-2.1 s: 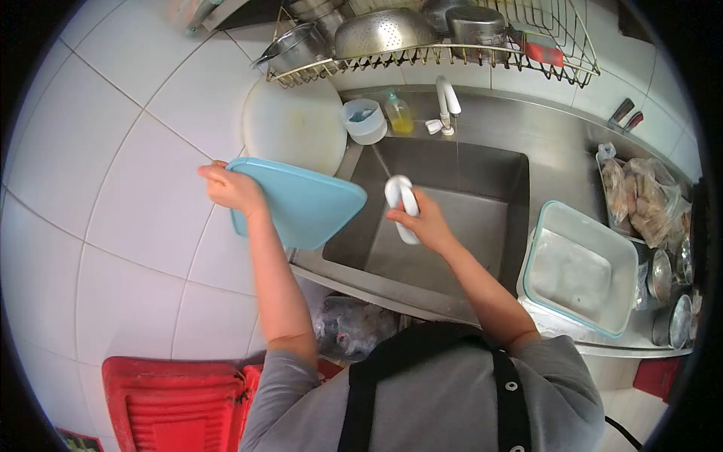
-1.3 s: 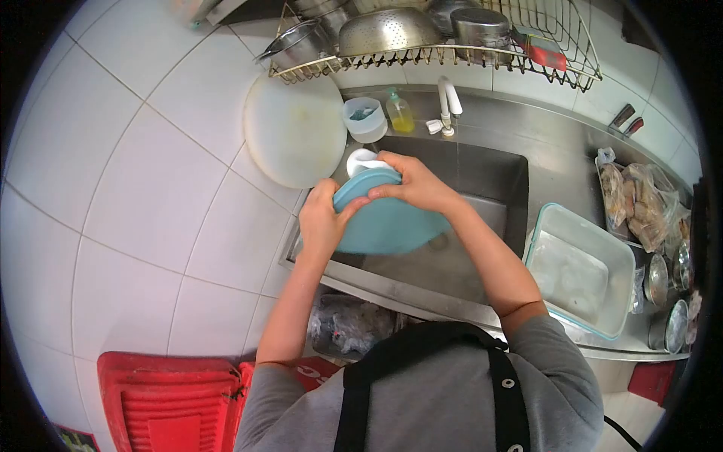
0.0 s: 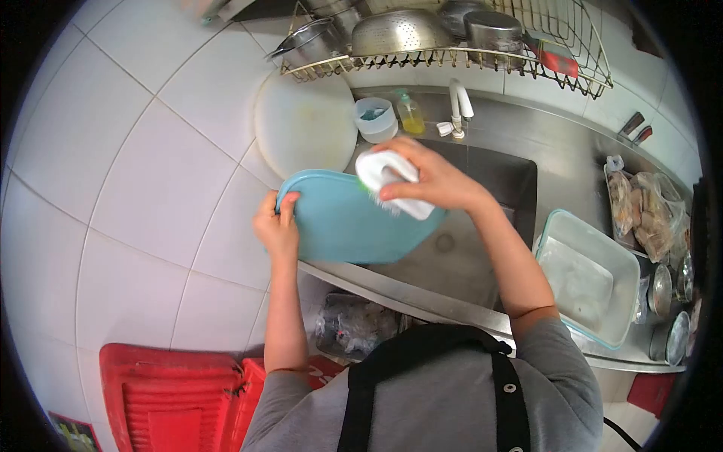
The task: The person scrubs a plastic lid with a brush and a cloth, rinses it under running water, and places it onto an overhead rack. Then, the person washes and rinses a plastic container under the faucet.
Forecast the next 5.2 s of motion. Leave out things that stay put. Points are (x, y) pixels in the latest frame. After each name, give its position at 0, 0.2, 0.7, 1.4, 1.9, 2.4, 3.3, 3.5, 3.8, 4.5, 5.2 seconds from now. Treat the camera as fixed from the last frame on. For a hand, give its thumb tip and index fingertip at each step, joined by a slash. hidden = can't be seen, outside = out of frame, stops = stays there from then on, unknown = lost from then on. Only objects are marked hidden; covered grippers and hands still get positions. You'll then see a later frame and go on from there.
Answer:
light blue plastic lid: (350, 220) (327, 235) (337, 271) (343, 242) (344, 245) (314, 253) (312, 251) (308, 253) (297, 252) stops
white scrub brush with green bristles: (392, 184) (375, 206) (383, 228) (419, 238) (399, 232) (400, 239) (336, 216) (291, 212) (343, 240) (322, 214) (328, 193)
left hand: (298, 189)/(286, 203) (281, 189)/(272, 207) (325, 202)/(319, 217) (338, 203)/(333, 217) (368, 234)/(339, 226) (336, 241)/(302, 227) (272, 195)/(279, 212) (262, 204)/(279, 211) (254, 207)/(274, 212) (269, 196)/(286, 205) (270, 201)/(284, 211)
right hand: (382, 196)/(383, 162) (359, 215)/(369, 192) (369, 249)/(383, 222) (401, 249)/(412, 221) (380, 241)/(384, 201) (379, 242)/(385, 205) (318, 205)/(337, 200) (275, 207)/(298, 194) (326, 229)/(349, 223) (305, 199)/(327, 193) (327, 206)/(332, 190)

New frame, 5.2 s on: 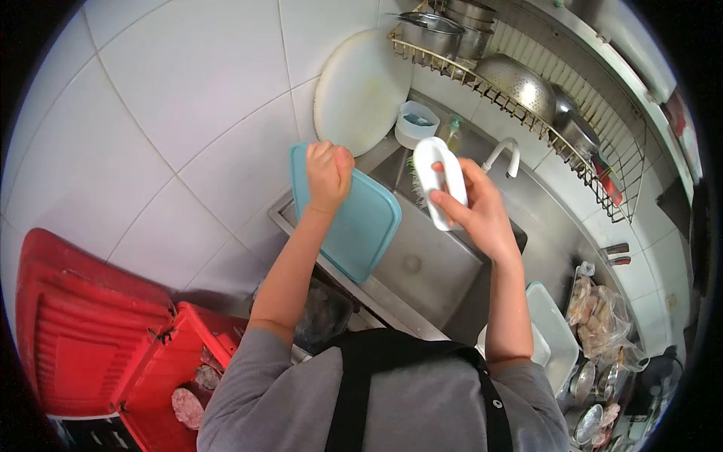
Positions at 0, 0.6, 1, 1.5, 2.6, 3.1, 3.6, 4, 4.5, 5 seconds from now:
light blue plastic lid: (349, 215) (352, 212) (354, 211) (353, 213) (350, 217) (347, 220) (350, 226) (349, 221) (355, 221) (368, 226)
white scrub brush with green bristles: (437, 182) (421, 197) (418, 201) (415, 188) (434, 204) (402, 197) (351, 168) (383, 188) (400, 190) (396, 183)
left hand: (345, 149)/(347, 167) (352, 148)/(355, 163) (351, 147)/(354, 162) (354, 148)/(358, 163) (347, 151)/(348, 165) (318, 136)/(315, 147) (312, 135)/(314, 156) (306, 133)/(314, 153) (312, 135)/(322, 154) (331, 136)/(336, 157)
right hand: (434, 193)/(438, 180) (407, 203)/(420, 187) (410, 207)/(420, 189) (406, 188)/(419, 172) (418, 223)/(436, 213) (388, 210)/(411, 192) (337, 180)/(365, 159) (364, 198)/(395, 177) (383, 200)/(412, 183) (377, 192)/(407, 174)

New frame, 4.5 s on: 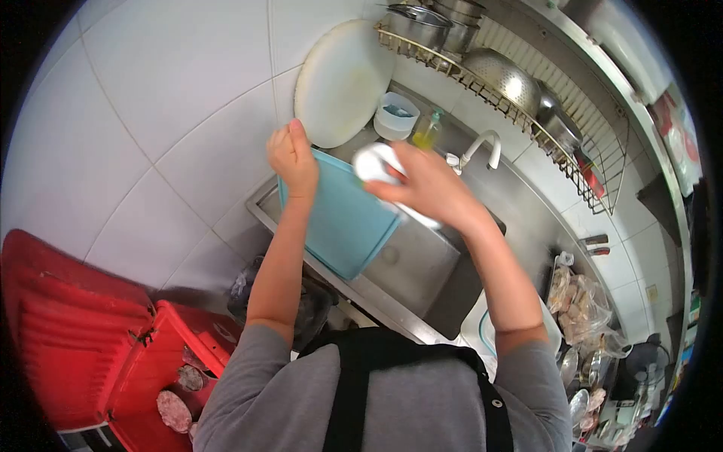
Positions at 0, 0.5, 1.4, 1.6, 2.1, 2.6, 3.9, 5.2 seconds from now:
light blue plastic lid: (339, 211) (353, 216) (354, 221) (359, 222) (356, 219) (369, 227) (339, 170) (388, 200)
white scrub brush with green bristles: (387, 179) (383, 171) (435, 211) (419, 259) (427, 236) (413, 178) (437, 221) (434, 209)
left hand: (296, 123)/(305, 142) (317, 123)/(320, 145) (298, 129)/(312, 145) (305, 127)/(312, 151) (314, 131)/(310, 156) (382, 166)/(377, 177) (209, 117)/(235, 130) (382, 224)/(406, 192)
right hand: (371, 189)/(399, 172) (364, 180)/(394, 163) (416, 217)/(440, 204) (408, 258)/(423, 251) (414, 236)/(430, 232) (401, 195)/(435, 185) (422, 229)/(433, 220) (418, 223)/(446, 209)

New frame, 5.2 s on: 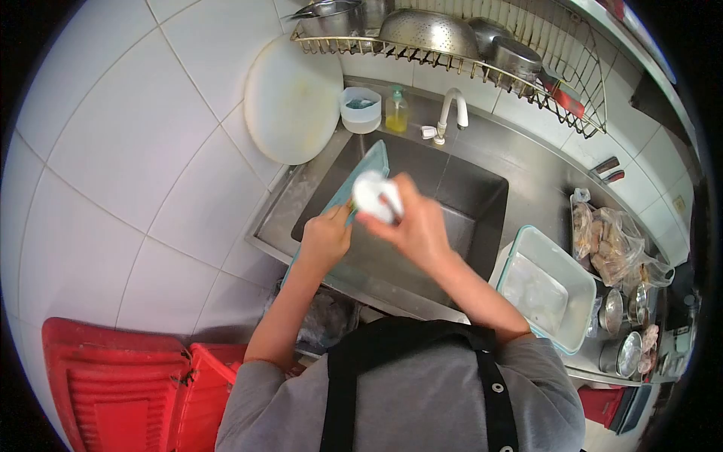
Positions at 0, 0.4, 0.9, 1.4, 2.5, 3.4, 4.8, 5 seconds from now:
light blue plastic lid: (342, 201) (346, 188) (329, 195) (328, 195) (324, 189) (310, 177) (267, 178) (271, 177)
white scrub brush with green bristles: (376, 198) (399, 183) (397, 176) (376, 213) (395, 170) (419, 145) hidden (354, 248)
left hand: (347, 225)/(355, 188) (333, 216)/(341, 183) (332, 226)/(353, 190) (339, 224)/(359, 188) (334, 217)/(355, 177) (322, 207)/(339, 168) (280, 206)/(282, 166) (275, 212)/(277, 172)
right hand: (363, 217)/(391, 193) (382, 197)/(407, 186) (407, 194)/(405, 179) (393, 232)/(380, 230) (407, 191)/(399, 182) (414, 145)/(424, 138) (275, 202)/(274, 197) (328, 133)/(330, 133)

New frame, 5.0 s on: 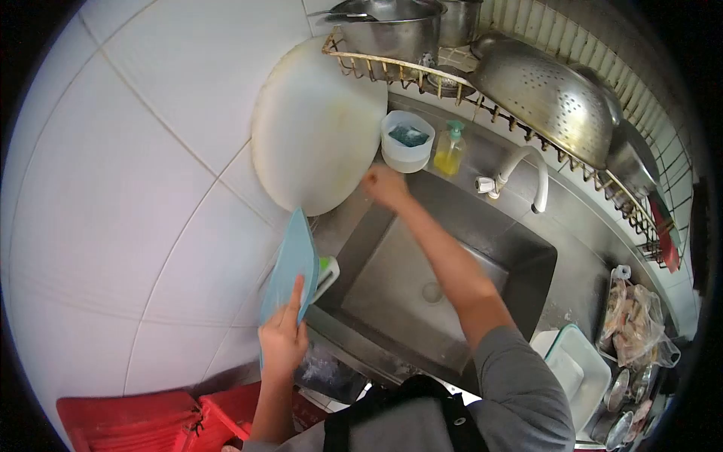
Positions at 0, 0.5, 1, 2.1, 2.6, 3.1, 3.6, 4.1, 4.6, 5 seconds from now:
light blue plastic lid: (290, 277) (297, 263) (367, 278) (398, 335) (412, 333) (441, 321) (416, 322) (424, 320) (408, 302) (431, 323)
blue and green sponge cloth: (408, 136) (391, 118) (481, 241) (510, 327) (513, 344) (559, 270) (524, 357) (530, 357) (532, 330) (535, 313)
left hand: (297, 321)/(299, 278) (303, 304)/(310, 261) (363, 305)/(391, 267) (414, 343)/(457, 312) (425, 345)/(469, 316) (421, 347)/(469, 328) (416, 344)/(465, 325) (432, 347)/(481, 329) (430, 339)/(484, 326) (425, 366)/(478, 365)
right hand: (367, 182)/(368, 180) (395, 132)/(397, 111) (466, 247)/(464, 217) (489, 328)/(496, 318) (493, 342)/(496, 334) (540, 275)/(543, 252) (495, 365)/(501, 348) (499, 361)/(513, 350) (511, 337)/(520, 316) (522, 317)/(531, 297)

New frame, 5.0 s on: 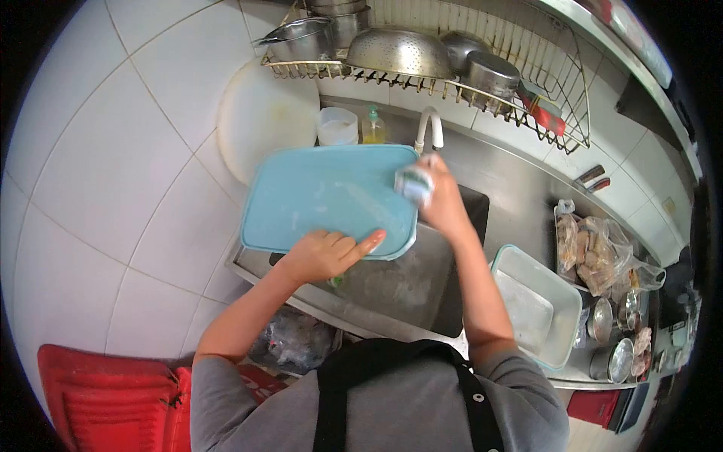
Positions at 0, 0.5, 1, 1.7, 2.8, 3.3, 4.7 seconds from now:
light blue plastic lid: (330, 200) (344, 201) (349, 196) (324, 188) (357, 197) (343, 212) (307, 282)
blue and green sponge cloth: (413, 184) (413, 134) (418, 136) (401, 138) (316, 180) (361, 144) (302, 263)
left hand: (341, 249)/(377, 231) (322, 220)/(312, 235) (326, 249)/(314, 247) (241, 200)/(267, 180) (323, 224)/(317, 195) (286, 213)/(291, 195) (260, 298)/(268, 307)
right hand: (404, 189)/(405, 173) (394, 132)/(397, 122) (402, 132)/(402, 127) (390, 131)/(402, 122) (318, 175)/(307, 160) (356, 143)/(360, 126) (297, 266)/(295, 263)

